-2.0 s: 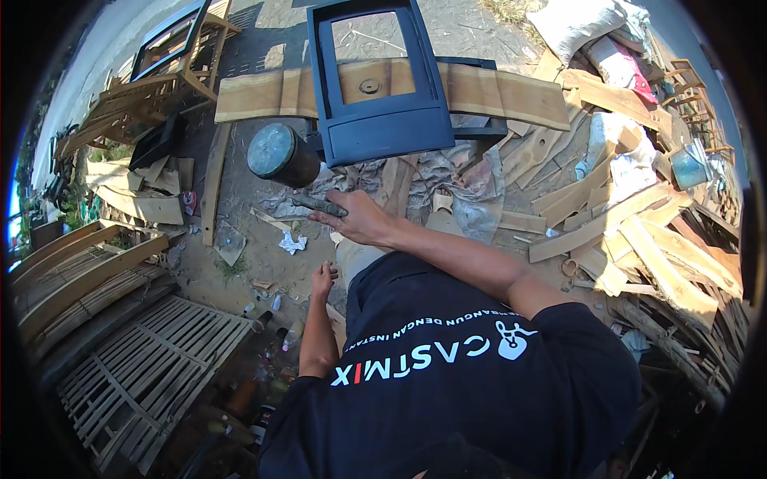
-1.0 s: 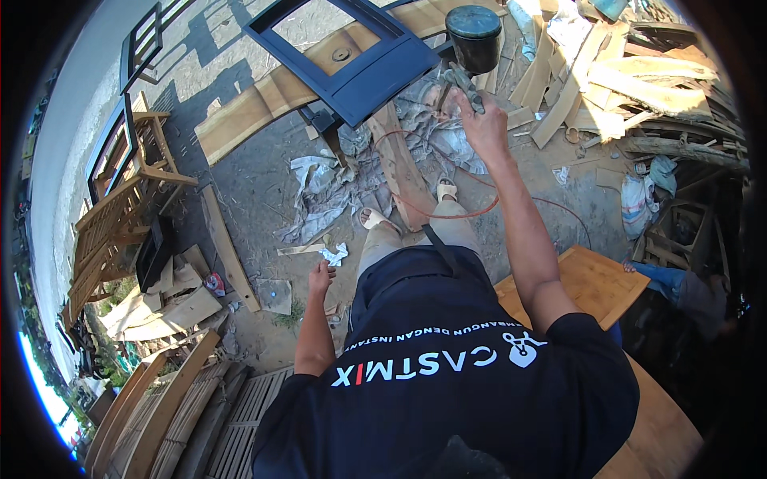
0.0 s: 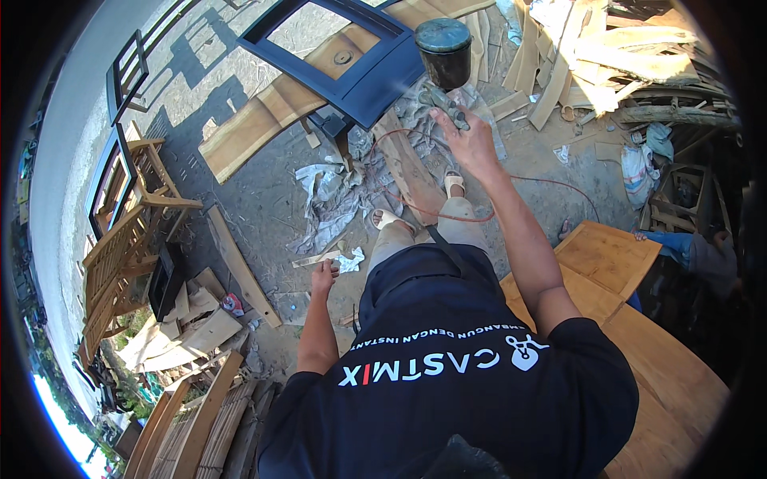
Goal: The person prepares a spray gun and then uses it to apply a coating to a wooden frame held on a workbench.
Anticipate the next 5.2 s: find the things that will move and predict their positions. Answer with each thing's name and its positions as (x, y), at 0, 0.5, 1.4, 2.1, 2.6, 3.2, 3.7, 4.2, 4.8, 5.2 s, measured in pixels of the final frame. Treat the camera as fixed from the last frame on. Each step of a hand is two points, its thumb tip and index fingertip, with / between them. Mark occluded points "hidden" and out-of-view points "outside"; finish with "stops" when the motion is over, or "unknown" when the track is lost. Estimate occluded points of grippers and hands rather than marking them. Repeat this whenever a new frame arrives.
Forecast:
spray gun with paint cup: (445, 81) (457, 68) (448, 52) (384, 81) (454, 37) (438, 107) (419, 125) (444, 135) (494, 108) (513, 98)
red air hose: (453, 217) (451, 213) (447, 212) (439, 212) (448, 206) (450, 210) (444, 213) (532, 174) (499, 217) (500, 212)
left hand: (327, 258)/(333, 261) (325, 258)/(330, 261) (321, 259)/(328, 262) (323, 257)/(329, 260) (324, 261)/(330, 264) (322, 247)/(327, 251) (326, 257)/(331, 260) (328, 263)/(332, 267) (343, 253)/(345, 257) (346, 252)/(347, 256)
right hand: (433, 114)/(449, 110) (447, 96)/(456, 96) (434, 72)/(446, 83) (384, 117)/(395, 114) (436, 61)/(457, 68) (432, 143)/(441, 141) (417, 168)/(425, 151) (440, 173)/(445, 165) (483, 132)/(477, 138) (499, 115)/(491, 121)

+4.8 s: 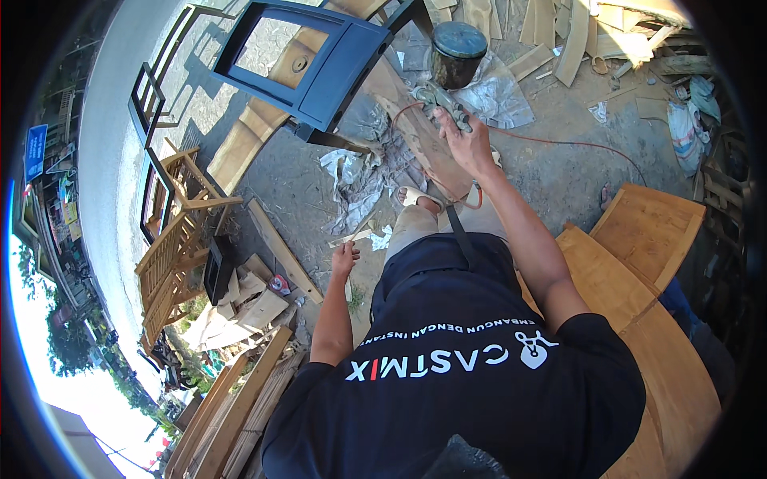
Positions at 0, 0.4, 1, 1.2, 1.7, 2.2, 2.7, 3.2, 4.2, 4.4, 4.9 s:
spray gun with paint cup: (451, 79) (473, 61) (476, 45) (467, 18) outside outside (392, 70) (428, 92) (453, 77) (491, 25) hidden
red air hose: (472, 205) (474, 199) (493, 183) (512, 156) (539, 104) (536, 91) (484, 136) (458, 220) (459, 226) (478, 188) (521, 74)
left hand: (349, 240)/(355, 243) (351, 239)/(356, 241) (356, 240)/(361, 244) (365, 238)/(369, 242) (434, 243)/(437, 247) (450, 241)/(453, 244) (430, 254)/(434, 256) (356, 278)/(363, 279) (370, 248)/(370, 247) (453, 183)/(441, 162) (454, 124)/(450, 130)
right hand: (437, 112)/(440, 116) (454, 87)/(454, 94) (462, 71)/(462, 78) (467, 47)/(464, 56) (472, 23)/(463, 26) (477, 27)/(474, 26) (421, 104)/(423, 94) (414, 131)/(424, 126) (438, 114)/(441, 116) (481, 61)/(470, 69) outside

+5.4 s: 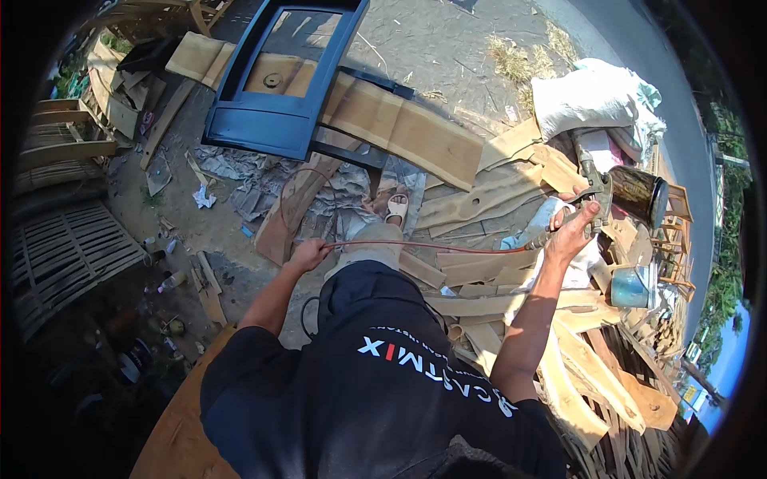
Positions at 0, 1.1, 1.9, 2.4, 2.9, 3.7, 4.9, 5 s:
spray gun with paint cup: (612, 192) (417, 0) (261, 55) (278, 80) (210, 74) (296, 57) (294, 36) (299, 41)
red air hose: (425, 245) (476, 149) (440, 118) (457, 111) (410, 131) (451, 124) (445, 104) (446, 102)
left hand: (332, 248)/(326, 249) (478, 257)/(478, 263) (484, 228)/(490, 232) (491, 217)/(496, 217) (468, 236)/(478, 240) (455, 238)/(460, 241) (454, 211)/(464, 219) (453, 207)/(463, 215)
right hand: (598, 204)/(578, 191) (442, 21)/(439, 34) (293, 58)/(295, 60) (311, 75)/(316, 80) (229, 83)/(253, 78) (325, 55)/(334, 58) (321, 33)/(336, 37) (327, 36)/(338, 39)

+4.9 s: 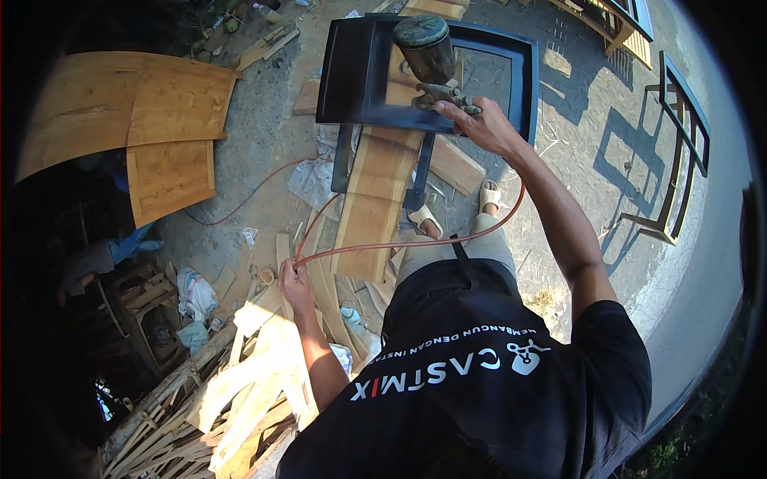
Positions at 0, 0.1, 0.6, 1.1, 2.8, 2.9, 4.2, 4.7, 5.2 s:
spray gun with paint cup: (436, 79) (434, 85) (460, 38) (504, 63) (491, 17) (499, 20) (540, 81) (513, 63) (457, 51)
red air hose: (413, 244) (414, 246) (400, 224) (390, 227) (389, 212) (390, 212) (402, 224) (402, 220) (434, 233)
left hand: (299, 260)/(296, 270) (300, 259)/(298, 268) (289, 262)/(287, 272) (274, 254)/(273, 259) (275, 250)/(274, 259) (276, 249)/(274, 257) (285, 240)/(279, 249) (290, 237)/(284, 247) (317, 271)/(315, 284)
right hand: (436, 108)/(454, 124) (436, 114)/(455, 126) (441, 64)/(457, 76) (476, 80)/(488, 93) (462, 30)/(476, 51) (475, 32)/(486, 56) (514, 93)/(523, 111) (493, 77)/(496, 96) (456, 76)/(459, 85)

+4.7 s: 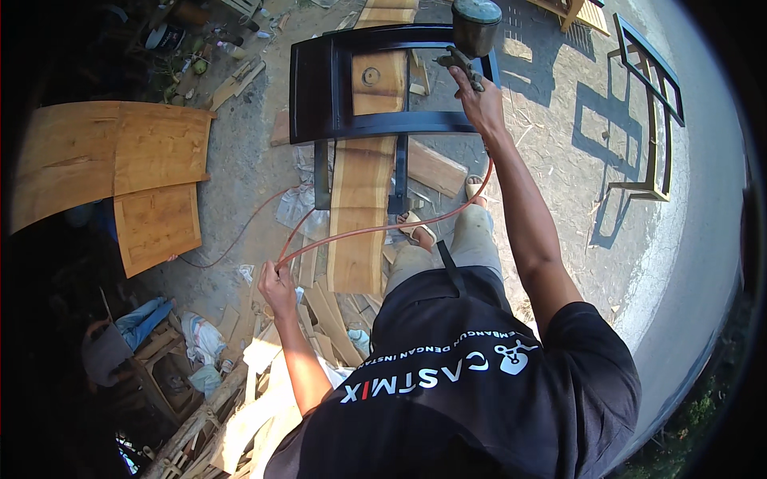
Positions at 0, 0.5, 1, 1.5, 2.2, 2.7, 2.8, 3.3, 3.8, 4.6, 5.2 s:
spray gun with paint cup: (469, 51) (413, 51) (387, 74) (369, 55) (326, 38) (325, 97) (325, 88) (322, 60) (340, 174) (265, 170) (222, 31)
red air hose: (389, 226) (423, 234) (452, 240) (436, 231) (369, 228) (378, 264) (377, 259) (374, 255) (343, 300) (264, 257) (234, 135)
left hand: (282, 260)/(278, 271) (313, 290)/(313, 303) (347, 307)/(349, 317) (338, 314)/(338, 320) (285, 308)/(284, 312) (281, 307)/(283, 311) (282, 310)/(284, 313) (298, 334)/(296, 338) (259, 312)/(260, 315) (209, 235)/(209, 230) (188, 147)/(192, 152)
right hand: (451, 68)/(459, 87) (416, 74)/(421, 83) (404, 96)/(418, 106) (381, 82)/(400, 91) (320, 63)/(346, 71) (326, 122)/(350, 127) (325, 113)/(352, 119) (317, 87)/(347, 95) (337, 209)/(347, 212) (248, 194)/(260, 193) (202, 55)/(217, 57)

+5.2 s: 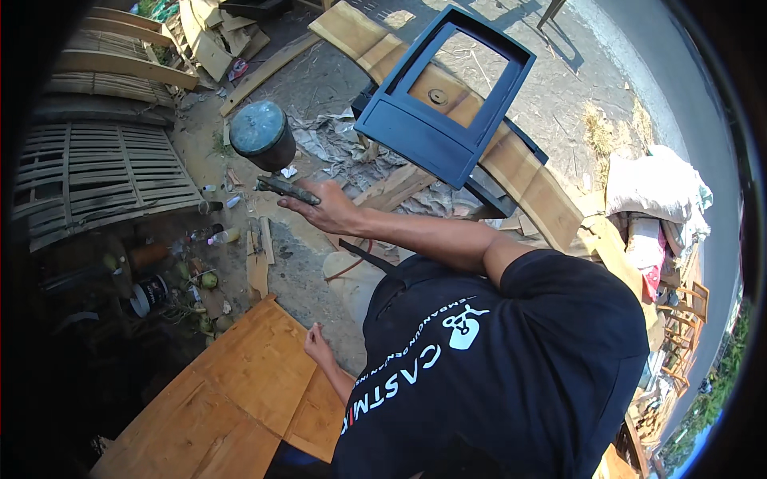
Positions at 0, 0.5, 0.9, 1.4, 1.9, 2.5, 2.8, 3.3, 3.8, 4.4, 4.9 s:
spray gun with paint cup: (276, 165) (235, 74) (235, 24) outside (407, 5) (436, 37) (466, 41) (461, 62) (483, 61) (461, 91) (508, 48)
red air hose: (342, 272) (254, 190) (240, 149) (340, 171) (319, 64) (341, 31) (365, 16) (377, 12) (380, 14) (377, 23) (384, 14)
left hand: (315, 325)/(321, 326) (216, 194)/(223, 190) (237, 98)/(247, 94) (292, 37)/(298, 40) (288, 35)/(288, 36) outside outside outside outside outside outside
right hand: (284, 204)/(295, 198) (213, 109)/(236, 111) (210, 48)/(230, 53) outside outside/(389, 4) (425, 18)/(418, 34) (460, 24)/(453, 39) (461, 44)/(448, 59) (479, 41)/(468, 58) (464, 71)/(445, 84) (496, 29)/(485, 43)

